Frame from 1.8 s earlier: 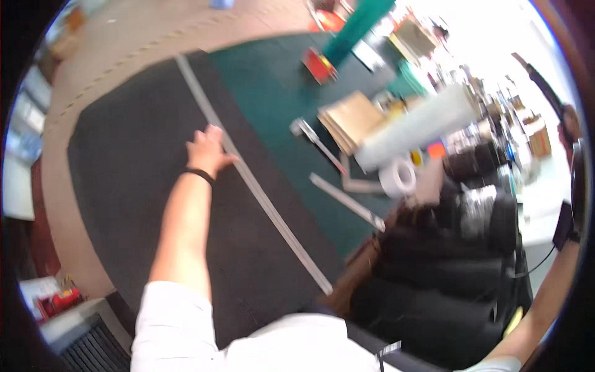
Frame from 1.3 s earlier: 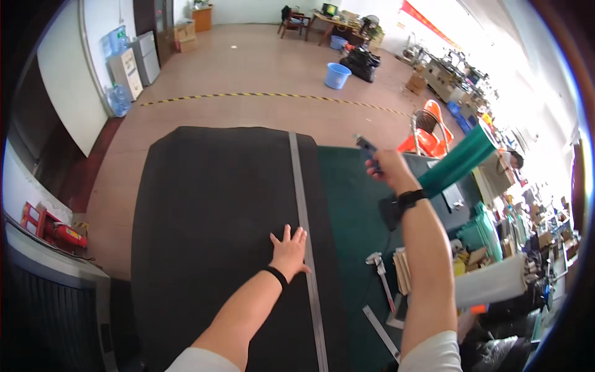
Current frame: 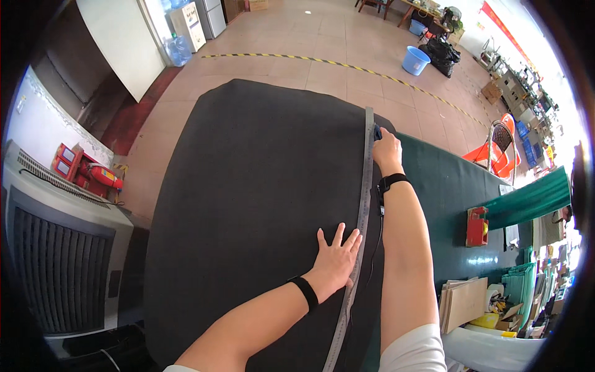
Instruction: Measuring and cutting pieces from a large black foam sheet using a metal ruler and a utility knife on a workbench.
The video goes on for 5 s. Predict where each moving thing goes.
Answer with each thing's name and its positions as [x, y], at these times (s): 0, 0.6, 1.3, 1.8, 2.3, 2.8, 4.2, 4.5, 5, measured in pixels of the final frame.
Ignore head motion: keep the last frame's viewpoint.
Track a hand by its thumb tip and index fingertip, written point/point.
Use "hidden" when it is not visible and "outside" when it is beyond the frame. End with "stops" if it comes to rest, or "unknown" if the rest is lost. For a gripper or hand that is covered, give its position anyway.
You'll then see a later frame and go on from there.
long steel ruler: hidden [353, 263] [351, 278] [341, 279] [332, 280] [326, 273] [348, 289] [347, 290] [328, 288]
blue utility knife: [377, 134] [376, 183] [356, 319] outside outside outside outside outside outside
large black foam sheet: [270, 219] [270, 219] [270, 219] [270, 219] [270, 219] [270, 219] [260, 235] [261, 232] [256, 228]
right hand: [381, 142]/[382, 128] [376, 189]/[380, 173] [355, 323]/[367, 302] outside outside outside outside outside outside

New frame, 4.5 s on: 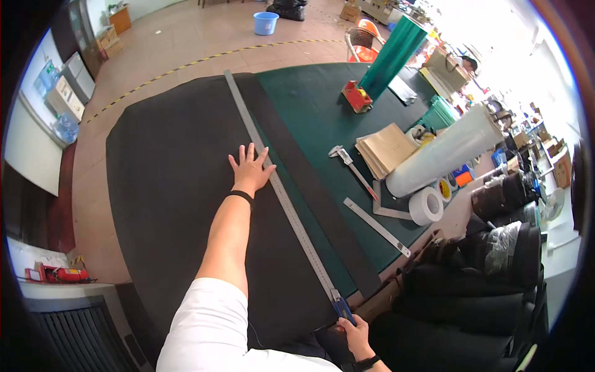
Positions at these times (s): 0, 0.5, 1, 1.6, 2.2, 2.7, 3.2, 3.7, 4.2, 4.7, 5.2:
long steel ruler: [278, 187] [263, 194] [243, 208] [236, 208] [236, 208] [234, 214] [228, 211] [228, 216] [227, 217] [224, 210] [211, 192]
blue utility knife: [343, 309] [330, 317] [319, 320] [372, 250] [380, 258] stops
digital caliper: [352, 167] [352, 167] [352, 167] [352, 167] [345, 166] [399, 189] [301, 220] [291, 220] [293, 218] [290, 216] [256, 156]
large black foam sheet: [201, 206] [193, 208] [183, 219] [214, 218] [214, 236] [213, 244] [199, 252] [192, 256] [193, 257] [192, 249] [182, 220]
left hand: [274, 168]/[265, 148] [261, 175]/[252, 158] [247, 196]/[237, 176] [301, 260]/[276, 238] [297, 268]/[276, 253] [272, 259]/[270, 264] [270, 256]/[270, 265] [271, 254]/[269, 258] [273, 256]/[269, 257] [267, 257]/[265, 260] [245, 277]/[251, 278]
right hand: [340, 318]/[341, 318] [327, 324]/[327, 323] [326, 324]/[329, 319] [371, 255]/[375, 244] [346, 179]/[350, 173] [382, 202]/[382, 204] [295, 223]/[297, 204] [290, 221]/[280, 201] [289, 221]/[283, 203] [281, 221]/[277, 199] [253, 163]/[250, 144]

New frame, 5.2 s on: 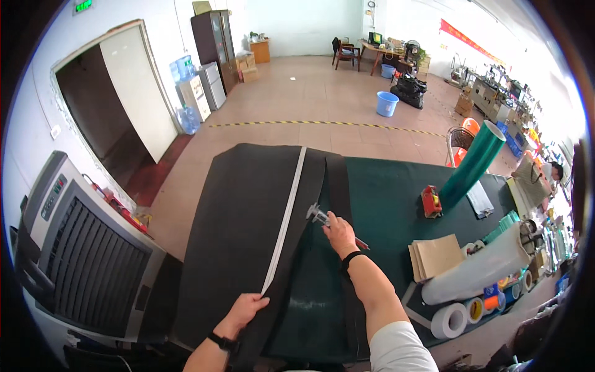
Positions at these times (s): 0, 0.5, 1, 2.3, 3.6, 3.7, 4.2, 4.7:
long steel ruler: [283, 232] [285, 215] hidden [275, 234] [278, 259] [286, 260] [298, 253] [299, 255]
digital caliper: [327, 222] [330, 197] [328, 193] [382, 228] [392, 290] [404, 294] [409, 302] [410, 307]
large black foam sheet: [251, 237] [254, 221] hidden [259, 240] [258, 256] [261, 256] [264, 253] [268, 246]
left hand: [268, 299]/[273, 303] [254, 304]/[260, 307] unknown
right hand: [324, 227]/[328, 212] [329, 203]/[333, 186] [325, 197]/[330, 187] [371, 233]/[376, 240] [389, 294]/[394, 296] [400, 299]/[404, 299] [407, 307]/[414, 302] [321, 363]/[327, 365]

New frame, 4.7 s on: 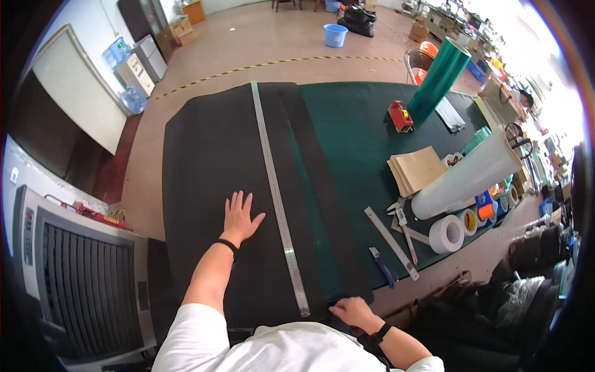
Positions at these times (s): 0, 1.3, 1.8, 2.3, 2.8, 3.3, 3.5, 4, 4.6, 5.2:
long steel ruler: [276, 195] [291, 196] [292, 195] [293, 194] [294, 196] [290, 200] [290, 203] [282, 207] [288, 208] [288, 203]
short steel ruler: [391, 243] [391, 243] [391, 243] [391, 243] [391, 243] [391, 243] [391, 243] [391, 243] [385, 226] [352, 251]
large black foam sheet: [242, 195] [261, 202] stops
left hand: [263, 215]/[249, 194] [287, 174]/[278, 154] [285, 182]/[283, 160] [284, 170]/[281, 151] [286, 172]/[284, 151] [285, 175]/[281, 151] [284, 175]/[281, 152] [282, 175]/[279, 152] [285, 173]/[282, 152] [287, 175]/[281, 153]
right hand: [332, 304]/[338, 304] [319, 313]/[313, 321] [319, 321]/[314, 325] [318, 321]/[312, 326] [316, 323]/[310, 328] [312, 323]/[307, 329] [309, 324]/[305, 330] [381, 282]/[382, 279] [402, 259]/[405, 253] [351, 286]/[358, 283]

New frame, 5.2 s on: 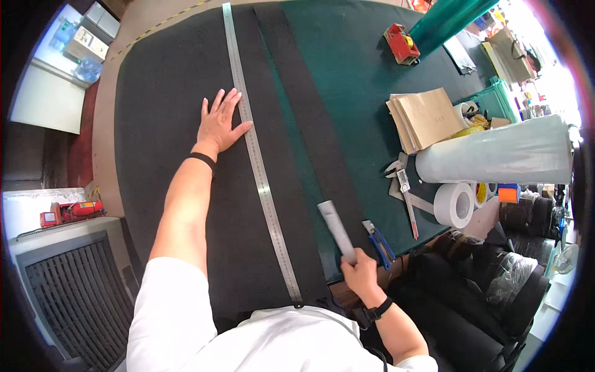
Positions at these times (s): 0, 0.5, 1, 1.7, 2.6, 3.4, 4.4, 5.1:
short steel ruler: [339, 234] [322, 262] [372, 244] [359, 257] [346, 220] [343, 218] stops
right hand: [339, 262]/[347, 257] [324, 287]/[333, 289] [372, 266]/[382, 264] [363, 274]/[370, 269] [355, 228]/[347, 213] [349, 225]/[339, 210] stops

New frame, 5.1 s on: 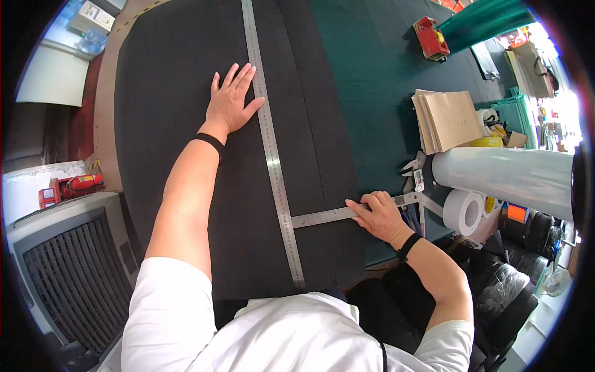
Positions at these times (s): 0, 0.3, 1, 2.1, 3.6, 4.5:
long steel ruler: [269, 140] [269, 140] [271, 127] hidden [258, 86] [263, 131]
short steel ruler: [351, 212] [352, 213] [357, 214] [316, 30] [315, 33] [342, 161]
right hand: [357, 217]/[347, 202] [357, 218]/[346, 202] [366, 220]/[356, 202] [322, 34]/[314, 25] [319, 37]/[306, 26] [355, 166]/[343, 146]

